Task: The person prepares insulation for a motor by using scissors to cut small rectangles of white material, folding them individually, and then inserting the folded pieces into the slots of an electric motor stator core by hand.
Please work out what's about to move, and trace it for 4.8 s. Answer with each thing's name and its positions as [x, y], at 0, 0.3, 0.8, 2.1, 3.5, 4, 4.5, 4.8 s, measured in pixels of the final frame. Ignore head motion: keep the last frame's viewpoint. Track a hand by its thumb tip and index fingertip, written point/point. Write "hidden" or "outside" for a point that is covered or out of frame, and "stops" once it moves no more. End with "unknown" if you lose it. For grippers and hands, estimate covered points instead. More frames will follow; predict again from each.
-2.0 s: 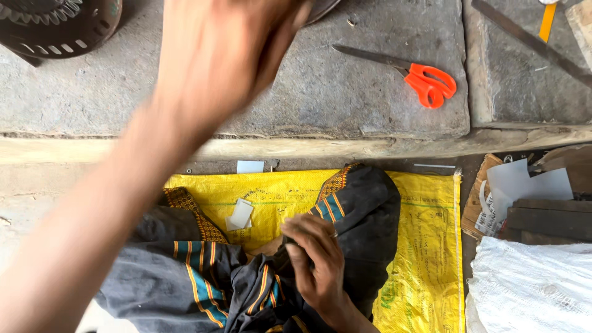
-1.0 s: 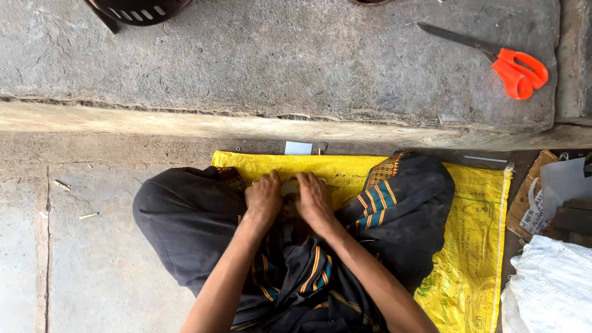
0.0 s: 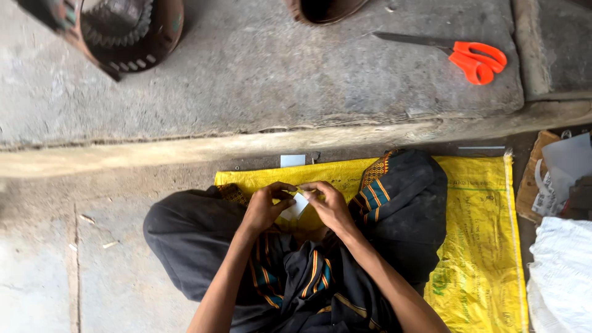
orange-handled scissors: [451, 49] [451, 49] [451, 49] [451, 49] [376, 75] [369, 69] [375, 66] [373, 66]
small white insulation rectangle: [296, 204] [318, 209] hidden [291, 173] [283, 84] [285, 83] [288, 78] [287, 77]
left hand: [293, 202]/[292, 190] [302, 202]/[299, 190] [331, 188]/[321, 181] [273, 183]/[278, 186] [307, 87]/[281, 61] [311, 88]/[282, 59] [309, 88]/[282, 54] [311, 86]/[282, 53]
right hand: [303, 196]/[303, 189] [314, 200]/[313, 194] [337, 188]/[338, 184] [351, 179]/[331, 175] [331, 86]/[333, 77] [325, 86]/[322, 80] [335, 85]/[322, 81] [334, 88]/[324, 87]

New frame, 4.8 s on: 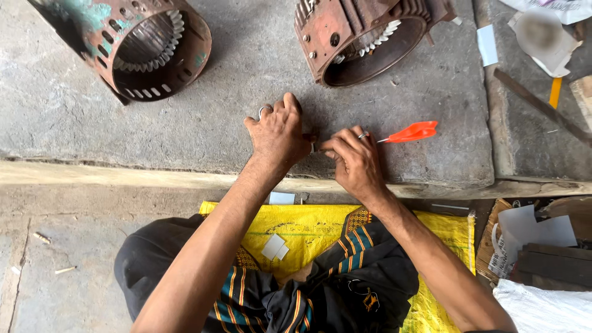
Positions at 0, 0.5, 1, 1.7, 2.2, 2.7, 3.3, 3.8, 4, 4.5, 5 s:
orange-handled scissors: [376, 142] [378, 143] [381, 136] [377, 138] [371, 136] [371, 133] [377, 153] [375, 137] [377, 144] [383, 148] [417, 155]
small white insulation rectangle: [311, 147] [309, 150] [302, 148] [298, 151] [299, 152] [297, 151] [296, 155] [296, 154] [296, 156] [296, 151] [290, 158]
left hand: [311, 144]/[289, 110] [307, 152]/[296, 117] [318, 187]/[315, 156] [327, 192]/[314, 156] [328, 191]/[312, 156] [328, 190]/[309, 159] [322, 195]/[310, 161] [322, 196]/[311, 159] [321, 193]/[311, 158] [318, 181]/[307, 153] [306, 156]/[307, 133]
right hand: [334, 151]/[326, 149] [335, 151]/[328, 148] [338, 152]/[329, 146] [333, 147]/[329, 143] [329, 145]/[321, 140] [321, 138]/[314, 131] [326, 147]/[323, 140] [324, 137]/[319, 133] [326, 138]/[321, 134] [338, 154]/[328, 151] [361, 142]/[357, 136]

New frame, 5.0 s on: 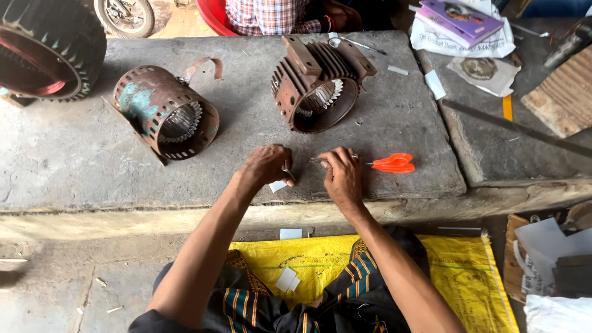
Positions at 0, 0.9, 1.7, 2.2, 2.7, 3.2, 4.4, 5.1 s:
orange-handled scissors: [366, 164] [365, 161] [364, 165] [357, 165] [342, 167] [343, 169] [342, 164] [338, 155]
left hand: [290, 182]/[290, 164] [280, 199]/[280, 177] [285, 188]/[287, 179] [292, 205]/[292, 184] [288, 211]/[294, 180] [294, 214]/[289, 193] [306, 215]/[291, 186] [293, 202]/[289, 174]
right hand: [327, 163]/[322, 159] [328, 165]/[321, 158] [326, 168]/[318, 161] [320, 174]/[311, 172] [308, 179]/[300, 178] [312, 183]/[299, 179] [310, 172]/[301, 170] [312, 169]/[300, 170]

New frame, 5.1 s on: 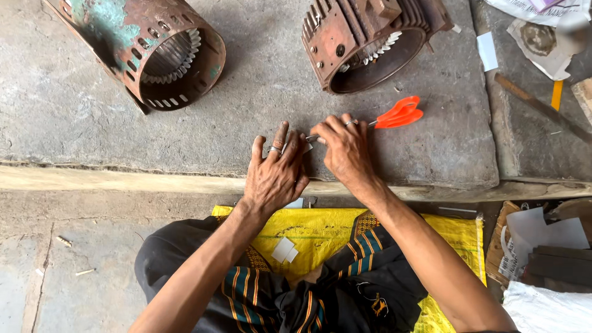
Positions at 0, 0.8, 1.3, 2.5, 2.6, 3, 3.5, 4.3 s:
left hand: [304, 175]/[302, 140] [304, 175]/[301, 137] [304, 175]/[301, 136] [320, 182]/[312, 151] [320, 181]/[311, 150] [321, 180]/[310, 150] [323, 178]/[312, 149] [315, 173]/[306, 143]
right hand: [331, 137]/[316, 136] [330, 141]/[316, 141] [328, 144]/[318, 144] [319, 148]/[320, 140] [317, 146]/[318, 139] [313, 140]/[311, 133] [314, 139]/[312, 136] [315, 125]/[313, 121]

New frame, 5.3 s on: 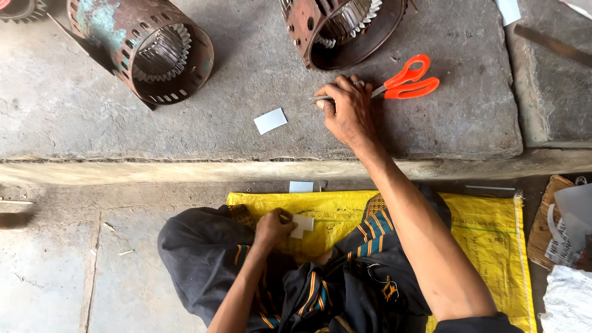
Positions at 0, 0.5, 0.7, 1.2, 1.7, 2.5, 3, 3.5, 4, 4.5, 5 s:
orange-handled scissors: [378, 91] [378, 92] [376, 93] [377, 93] [376, 92] [378, 94] [383, 93] [384, 92] [388, 109] [390, 129] [400, 133]
small white insulation rectangle: [298, 227] [298, 219] [298, 216] [299, 212] [286, 224] [287, 161] [292, 131] [311, 138] [300, 135] [303, 133] [309, 132]
small white insulation rectangle: [305, 223] [305, 216] [306, 209] [293, 218] stops
left hand: [295, 225]/[289, 219] [291, 214]/[289, 210] [293, 213]/[288, 208] [292, 208]/[292, 199] [291, 196]/[285, 188] [285, 163]/[282, 155] [296, 149]/[302, 126] [300, 151]/[311, 129] [307, 146]/[302, 126] [309, 145]/[306, 127] [312, 145]/[313, 133]
right hand: [319, 103]/[318, 100] [319, 103]/[319, 100] [318, 104]/[318, 100] [320, 104]/[318, 95] [325, 98]/[319, 93] [325, 96]/[322, 92] [328, 91]/[325, 86] [330, 93]/[324, 88] [332, 116]/[330, 112] [334, 129]/[330, 123] [345, 125]/[341, 118]

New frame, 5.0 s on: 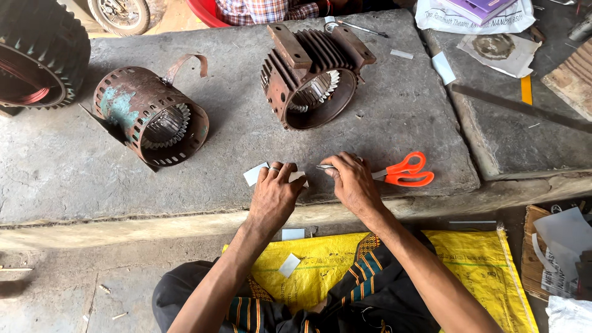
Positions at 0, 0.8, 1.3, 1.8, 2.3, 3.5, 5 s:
orange-handled scissors: [378, 174] [370, 168] [367, 168] [363, 162] [372, 154] [363, 158] [362, 158]
left hand: [303, 190]/[303, 180] [317, 198]/[311, 177] [316, 201]/[311, 179] stops
right hand: [330, 171]/[326, 164] [324, 180]/[321, 173] [323, 178]/[317, 173] [328, 176]/[317, 178] [327, 175]/[326, 163] [328, 174]/[325, 172] [329, 177]/[326, 175]

